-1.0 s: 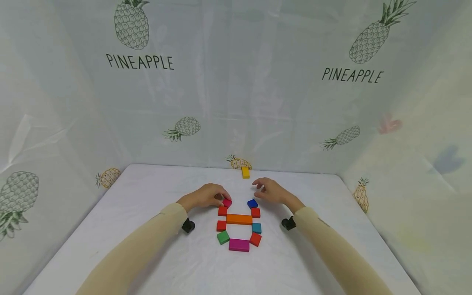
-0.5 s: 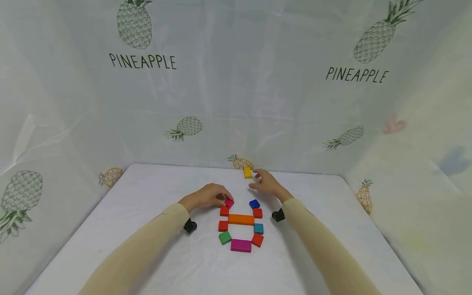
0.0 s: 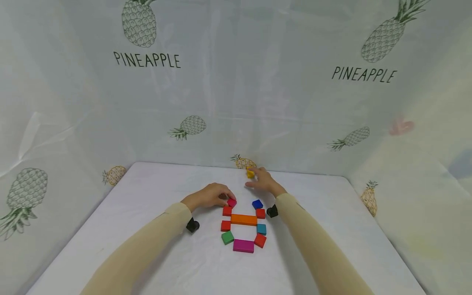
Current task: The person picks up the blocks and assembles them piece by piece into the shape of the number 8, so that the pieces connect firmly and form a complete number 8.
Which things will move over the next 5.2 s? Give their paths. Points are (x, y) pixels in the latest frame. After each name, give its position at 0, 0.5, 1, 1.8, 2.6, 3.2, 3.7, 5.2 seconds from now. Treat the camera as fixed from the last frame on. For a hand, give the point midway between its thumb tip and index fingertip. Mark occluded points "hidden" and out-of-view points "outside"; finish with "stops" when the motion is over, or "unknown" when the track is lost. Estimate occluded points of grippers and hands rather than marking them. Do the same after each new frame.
yellow rectangular block: (250, 174) (250, 172) (249, 175) (248, 180) (246, 184) (244, 186) (243, 191) (245, 198)
right hand: (249, 178) (247, 180) (249, 182) (251, 182) (247, 185) (245, 189) (244, 194) (245, 202)

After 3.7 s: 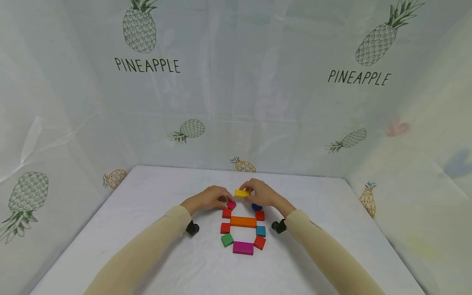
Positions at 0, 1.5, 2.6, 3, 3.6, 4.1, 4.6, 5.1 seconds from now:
yellow rectangular block: (243, 193) (244, 200) stops
right hand: (243, 197) (244, 204) (244, 205) (244, 205) (244, 205) (247, 201) (253, 201) (264, 200)

